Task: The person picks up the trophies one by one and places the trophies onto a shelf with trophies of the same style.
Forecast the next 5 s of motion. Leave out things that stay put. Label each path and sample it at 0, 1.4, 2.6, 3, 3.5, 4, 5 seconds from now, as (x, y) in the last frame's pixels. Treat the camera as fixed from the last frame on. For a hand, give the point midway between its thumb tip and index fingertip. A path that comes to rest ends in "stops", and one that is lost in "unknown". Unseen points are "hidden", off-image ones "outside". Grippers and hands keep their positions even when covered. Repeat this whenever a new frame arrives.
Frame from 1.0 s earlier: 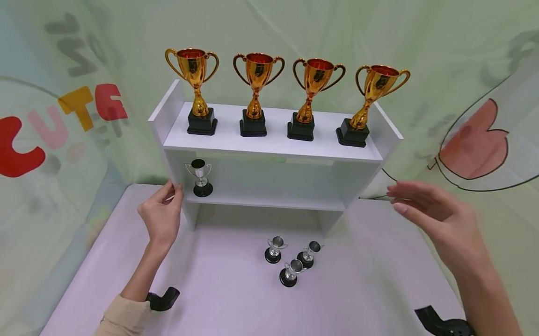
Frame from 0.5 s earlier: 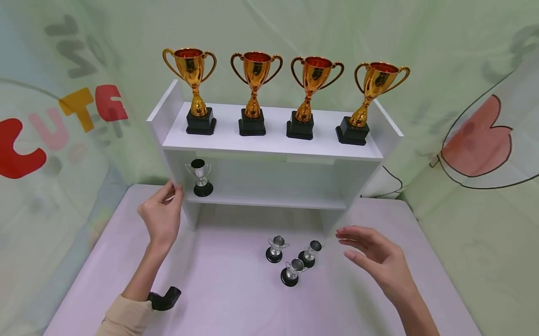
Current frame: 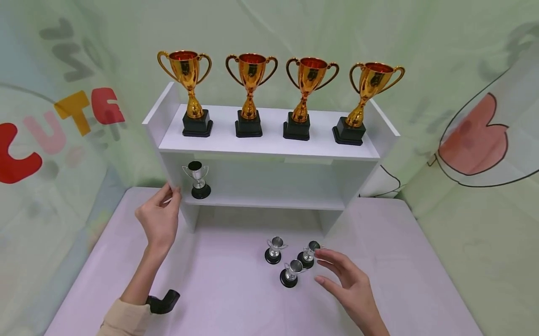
small silver trophy: (291, 273) (291, 274) (292, 278) (292, 275) (282, 255) (262, 225) (237, 186)
right hand: (331, 264) (307, 270) (307, 271) (307, 267) (298, 248) (277, 216) (250, 173)

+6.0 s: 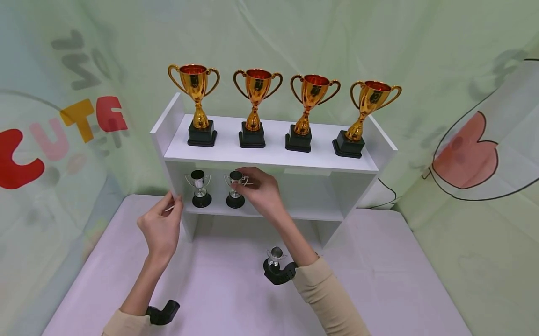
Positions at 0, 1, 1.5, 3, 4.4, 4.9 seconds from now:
small silver trophy: (274, 260) (274, 260) (274, 260) (274, 260) (274, 241) (274, 212)
right hand: (247, 179) (273, 205) (284, 233) (286, 253) (288, 235) (287, 203)

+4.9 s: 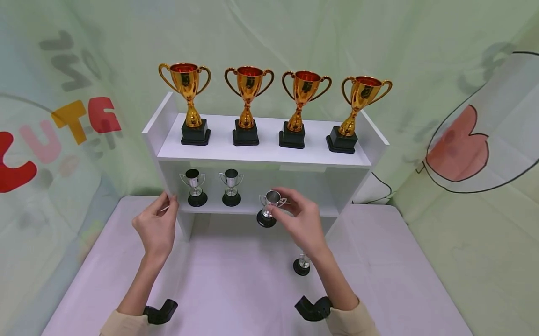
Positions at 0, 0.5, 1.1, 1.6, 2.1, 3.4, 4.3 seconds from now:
small silver trophy: (269, 209) (268, 194) stops
right hand: (282, 200) (281, 182) (279, 179) (279, 181) (287, 184) (314, 242) (319, 251)

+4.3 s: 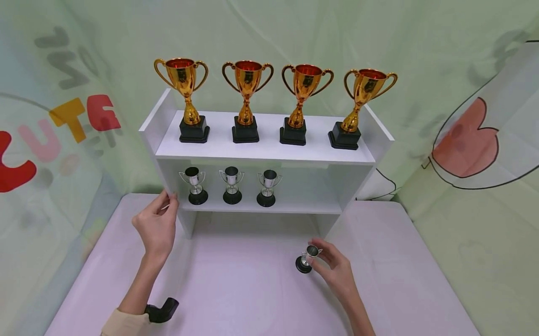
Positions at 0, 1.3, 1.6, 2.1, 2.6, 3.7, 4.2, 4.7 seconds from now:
small silver trophy: (307, 259) (306, 261) (307, 260) (308, 258) (309, 251) (312, 226) (312, 211) (308, 195)
right hand: (322, 250) (321, 254) (322, 253) (324, 250) (324, 244) (329, 217) (328, 202) (324, 184)

